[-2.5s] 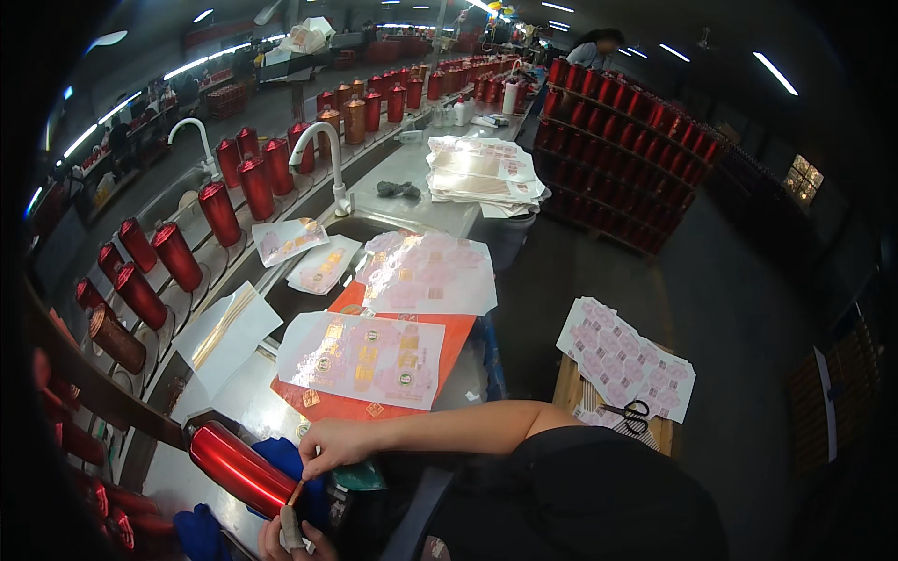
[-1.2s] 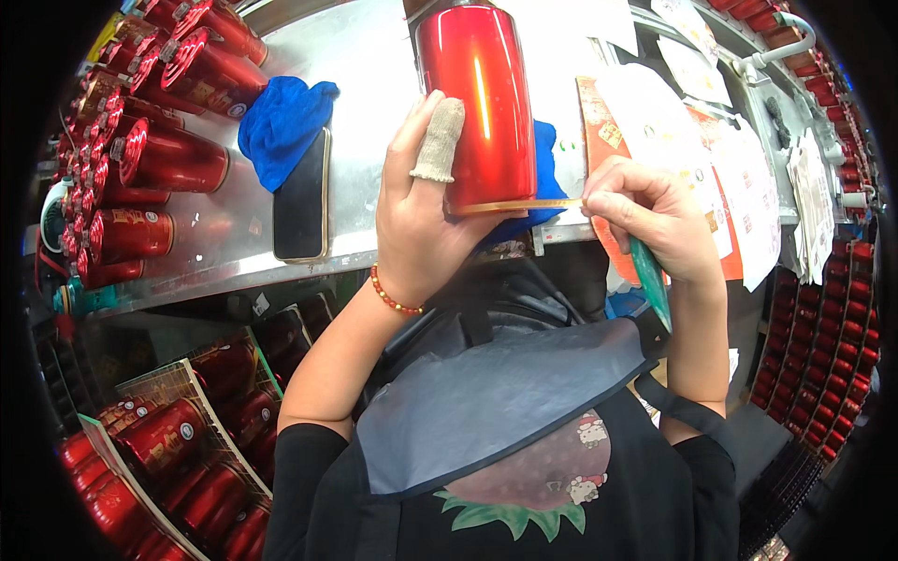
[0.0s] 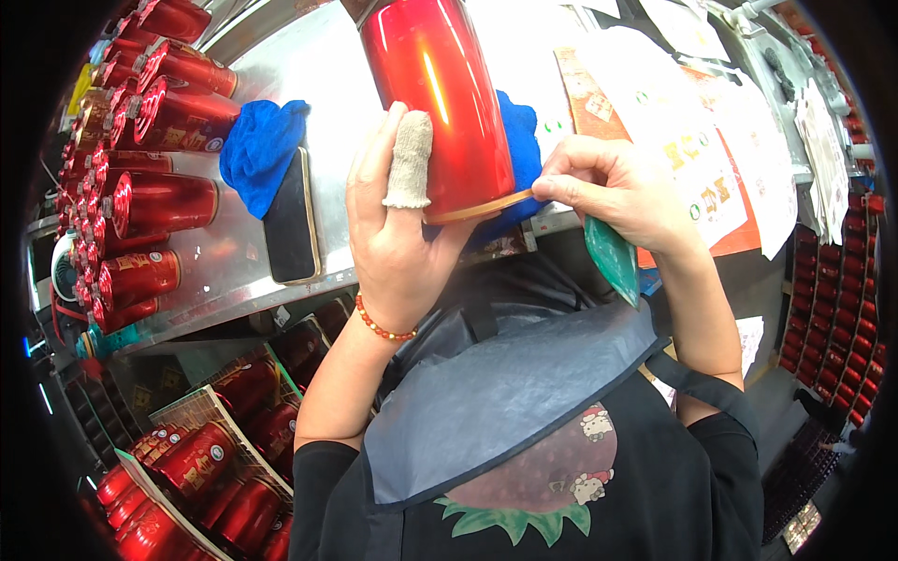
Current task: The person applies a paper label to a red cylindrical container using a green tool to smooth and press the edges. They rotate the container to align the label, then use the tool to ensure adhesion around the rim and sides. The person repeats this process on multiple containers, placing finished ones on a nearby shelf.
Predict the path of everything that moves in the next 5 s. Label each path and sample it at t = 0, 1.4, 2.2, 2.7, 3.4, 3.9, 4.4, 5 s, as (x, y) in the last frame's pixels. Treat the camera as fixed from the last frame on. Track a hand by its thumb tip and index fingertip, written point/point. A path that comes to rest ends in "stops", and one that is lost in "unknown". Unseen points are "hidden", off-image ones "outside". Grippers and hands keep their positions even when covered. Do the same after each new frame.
green plastic squeegee: (612, 258) (597, 265) (594, 258) (596, 258) (595, 257) (606, 189) (531, 71) (529, 70)
thin gold decal strip: (480, 209) (470, 215) (453, 212) (475, 201) (471, 201) (460, 208) (494, 202) (499, 195)
left hand: (482, 203)/(422, 117) (464, 207)/(393, 140) (492, 190)/(397, 119) (477, 187)/(386, 117) (470, 192)/(380, 116) (421, 228)/(367, 163) (448, 226)/(476, 213) (443, 228)/(474, 211)
right hand: (538, 188)/(547, 196) (517, 199)/(534, 205) (519, 180)/(516, 178) (526, 177)/(518, 171) (525, 178)/(519, 173) (514, 111)/(513, 110) (417, 51)/(433, 43) (404, 50)/(431, 28)

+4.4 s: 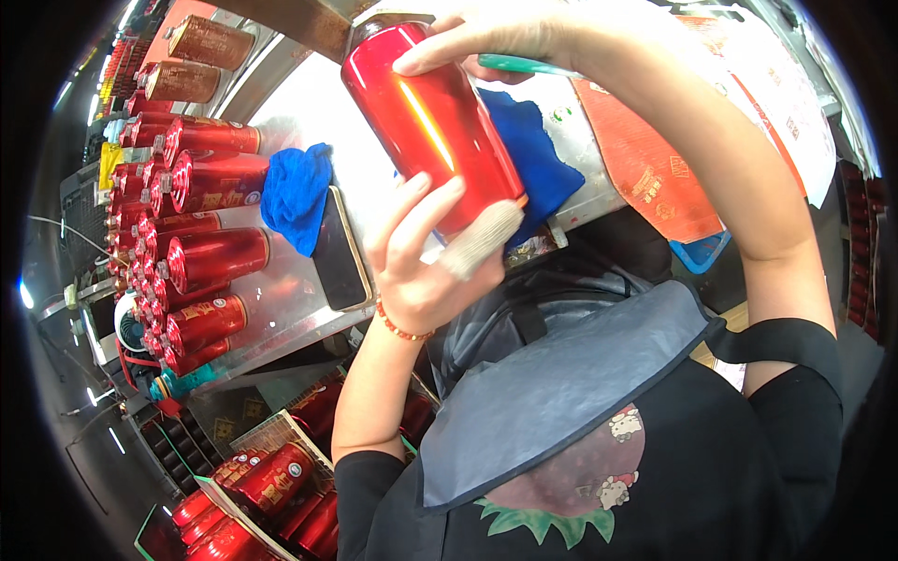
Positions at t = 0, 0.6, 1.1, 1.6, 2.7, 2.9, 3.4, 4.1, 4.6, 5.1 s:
green plastic squeegee: (522, 65) (521, 64) (531, 102) (826, 123) (750, 41) (744, 37) stops
thin gold decal strip: (516, 205) (521, 197) hidden hidden (486, 223) hidden hidden hidden (501, 203) (501, 208)
left hand: (480, 235)/(500, 219) (476, 237)/(498, 217) (484, 230)/(511, 197) (469, 233)/(493, 210) (473, 236)/(490, 225) (481, 237)/(501, 222) (485, 233)/(523, 216) (499, 218)/(521, 193) (491, 214)/(484, 176) (494, 217)/(468, 180)
right hand: (400, 79)/(423, 61) (390, 80)/(418, 47) (421, 69)/(451, 30) (795, 83)/(795, 88) (719, 37)/(705, 24) (716, 36)/(704, 26) (716, 36)/(702, 27) (717, 33)/(700, 22) (711, 18)/(693, 3) (710, 12)/(709, 5)

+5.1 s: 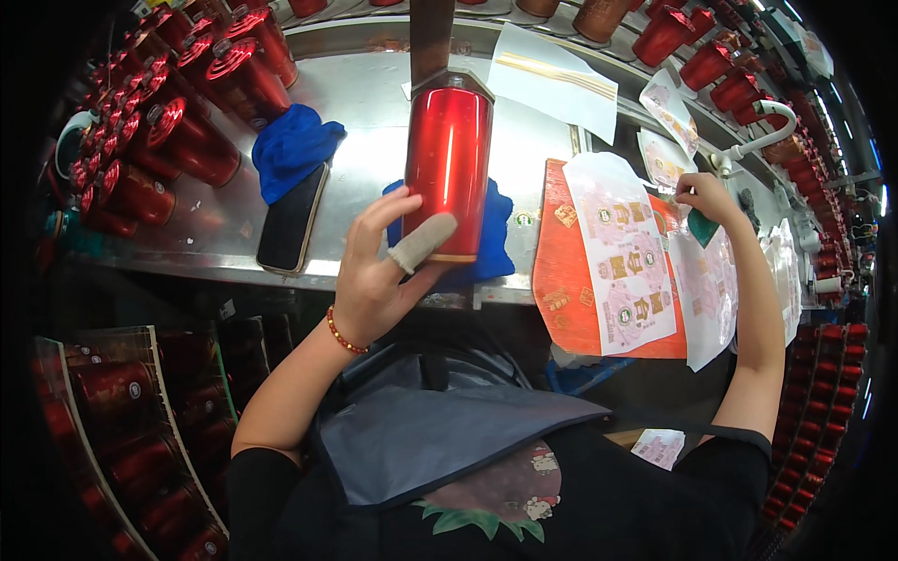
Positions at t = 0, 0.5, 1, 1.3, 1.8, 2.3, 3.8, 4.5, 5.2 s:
green plastic squeegee: (702, 226) (683, 241) (585, 292) (514, 236) (516, 224) (523, 289) (523, 282) (542, 241) (538, 111)
clear label with gold print: (662, 191) (656, 187) (503, 232) (450, 178) stops
left hand: (438, 263)/(443, 224) (456, 276)/(414, 152) (465, 275)/(425, 150) (450, 255)/(406, 144) (446, 169)/(424, 129) (451, 199)/(425, 142) (422, 171)/(425, 144) (439, 189)/(424, 144) (451, 214)/(421, 149)
right hand: (680, 201)/(683, 196) (669, 180)/(671, 171) (551, 203)/(538, 192) (477, 155)/(478, 149) (496, 139)/(501, 130) (467, 223)/(490, 160) (470, 210)/(481, 170) (519, 173)/(504, 164) (504, 130)/(504, 114)

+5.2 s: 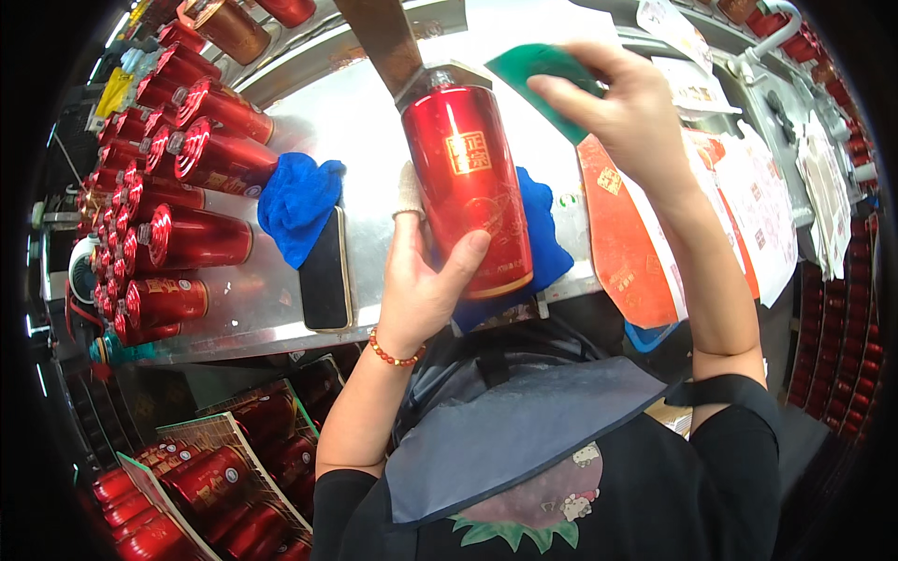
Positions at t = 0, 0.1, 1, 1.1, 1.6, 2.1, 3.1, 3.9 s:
green plastic squeegee: (544, 84) (515, 183) (481, 249) (479, 352) (481, 331) (521, 302) (460, 300) (557, 188)
thin gold decal strip: (500, 289) (499, 289) (494, 285) (499, 284) (495, 286) (474, 287) hidden (504, 286)
clear label with gold print: (480, 201) (481, 199) (480, 198) (481, 201) (484, 206) (494, 206) (492, 182) (492, 194)
left hand: (486, 232)/(429, 162) (484, 230)/(427, 162) (501, 291)/(419, 164) (510, 284)/(428, 158) (519, 269)/(421, 165) (513, 277)/(416, 169) (345, 242)/(296, 217) (541, 298)/(444, 184)
right hand: (513, 121)/(506, 99) (536, 151)/(529, 127) (534, 259)/(495, 245) (533, 319)/(488, 311) (535, 291)/(481, 289) (562, 304)/(518, 283) (501, 250)/(476, 242) (565, 180)/(556, 160)

